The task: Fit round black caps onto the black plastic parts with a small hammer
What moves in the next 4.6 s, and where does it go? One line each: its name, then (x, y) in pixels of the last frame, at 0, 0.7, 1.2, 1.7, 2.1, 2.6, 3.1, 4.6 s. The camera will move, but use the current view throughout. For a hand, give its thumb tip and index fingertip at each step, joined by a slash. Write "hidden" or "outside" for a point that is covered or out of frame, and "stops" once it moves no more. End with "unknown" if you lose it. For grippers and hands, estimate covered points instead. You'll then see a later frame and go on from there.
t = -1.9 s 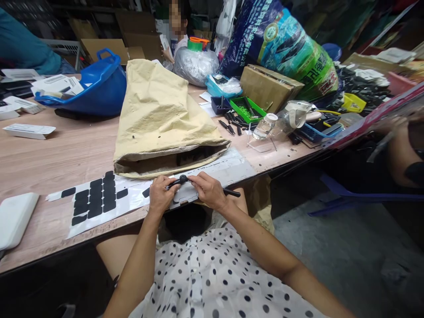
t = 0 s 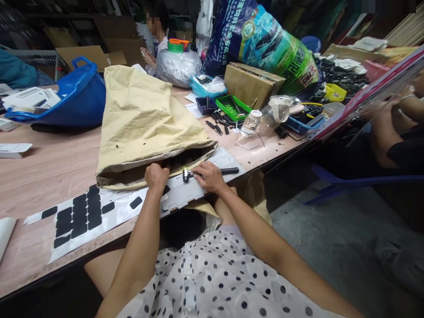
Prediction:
small black-handled hammer: (209, 173) (211, 173) (194, 188) (200, 188) (207, 173) (207, 172) (205, 173) (207, 178)
long black plastic part: hidden (165, 191) (166, 190) (166, 190) (167, 190) (182, 228) hidden hidden
left hand: (166, 166)/(164, 171) (168, 191)/(168, 188) (169, 192)/(169, 189) (169, 191)/(170, 187) (169, 192)/(170, 187) (181, 224)/(185, 219) (177, 224)/(175, 215) (173, 196)/(175, 193)
right hand: (194, 175)/(190, 173) (193, 173)/(191, 173) (175, 186)/(169, 183) (181, 185)/(176, 183) (190, 174)/(185, 173) (190, 174)/(185, 172) (188, 175)/(185, 172) (191, 181)/(188, 180)

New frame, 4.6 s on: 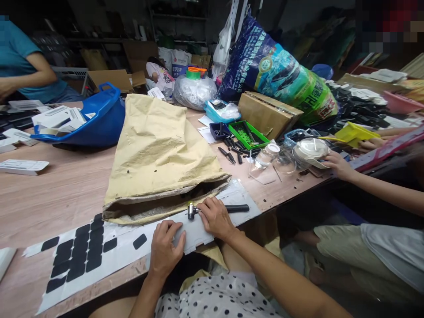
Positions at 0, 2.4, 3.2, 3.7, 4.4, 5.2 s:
small black-handled hammer: (217, 209) (215, 206) (213, 215) (205, 226) (216, 213) (217, 205)
long black plastic part: hidden hidden (175, 217) (174, 218) (176, 217) (184, 258)
left hand: (180, 229)/(182, 225) (186, 191)/(185, 192) (177, 219)/(178, 214) (178, 219)/(177, 215) (177, 219)/(178, 214) (187, 259)/(188, 253)
right hand: (200, 211)/(196, 209) (198, 207)/(196, 204) (195, 209)/(189, 206) (185, 220)/(178, 213) (198, 207)/(190, 202) (198, 206)/(195, 203)

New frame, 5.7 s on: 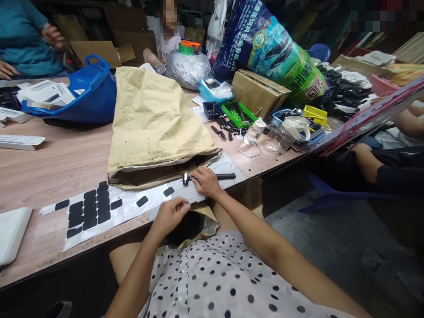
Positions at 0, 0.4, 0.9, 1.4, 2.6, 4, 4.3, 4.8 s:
small black-handled hammer: (208, 178) (207, 178) (207, 179) (207, 179) (204, 192) (211, 179) stops
left hand: (186, 204)/(189, 205) (178, 165)/(174, 167) (171, 194)/(171, 191) stops
right hand: (192, 179)/(188, 177) (190, 179)/(187, 176) (191, 179)/(188, 177) (192, 177)/(186, 175) (187, 187)/(180, 184) (195, 181)/(191, 178) stops

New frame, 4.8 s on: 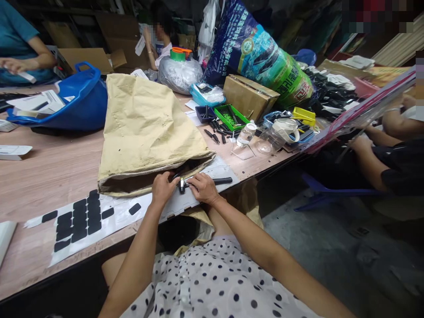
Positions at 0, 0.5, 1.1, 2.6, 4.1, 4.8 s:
small black-handled hammer: (205, 184) (206, 182) (194, 195) (208, 180) (207, 182) (199, 185)
long black plastic part: (174, 177) (168, 193) (165, 195) (180, 228) hidden hidden
left hand: (176, 177)/(173, 176) (166, 195)/(167, 191) (168, 195)/(169, 192) (178, 227)/(179, 224) (164, 196)/(162, 196) (167, 197)/(168, 192)
right hand: (189, 185)/(185, 182) (191, 183)/(186, 182) (177, 193)/(169, 189) (192, 180)/(187, 178) (193, 183)/(186, 181) (184, 184)/(177, 180)

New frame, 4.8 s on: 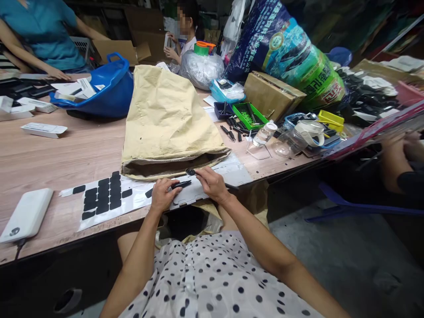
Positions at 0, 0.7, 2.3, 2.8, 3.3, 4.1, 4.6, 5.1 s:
small black-handled hammer: (211, 179) (208, 186) (218, 174) (217, 174) (217, 174) (214, 178) (208, 190) (206, 189)
left hand: (179, 187)/(179, 183) (179, 187)/(180, 184) (187, 220)/(188, 217) unknown
right hand: (197, 177)/(190, 172) (190, 182)/(183, 178) (203, 174)/(199, 171) (201, 175)/(198, 171) (201, 175)/(198, 171) (197, 174)/(191, 171) (191, 184)/(185, 182) (187, 184)/(182, 182)

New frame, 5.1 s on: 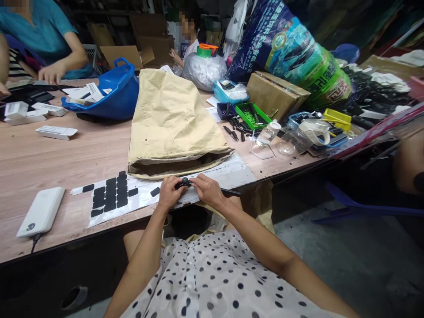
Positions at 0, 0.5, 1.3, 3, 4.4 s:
small black-handled hammer: (209, 187) (218, 182) (222, 172) (221, 173) (214, 185)
long black plastic part: (182, 185) (183, 183) (193, 208) hidden hidden
long black plastic part: hidden hidden hidden (181, 163) (184, 183)
left hand: (185, 185)/(185, 183) (185, 185)/(185, 182) (193, 208)/(194, 205) (184, 168)/(180, 169) (185, 186)/(187, 182)
right hand: (191, 182)/(186, 180) (201, 177)/(196, 174) (206, 174)/(203, 172) (205, 175)/(202, 172) (195, 180)/(190, 178)

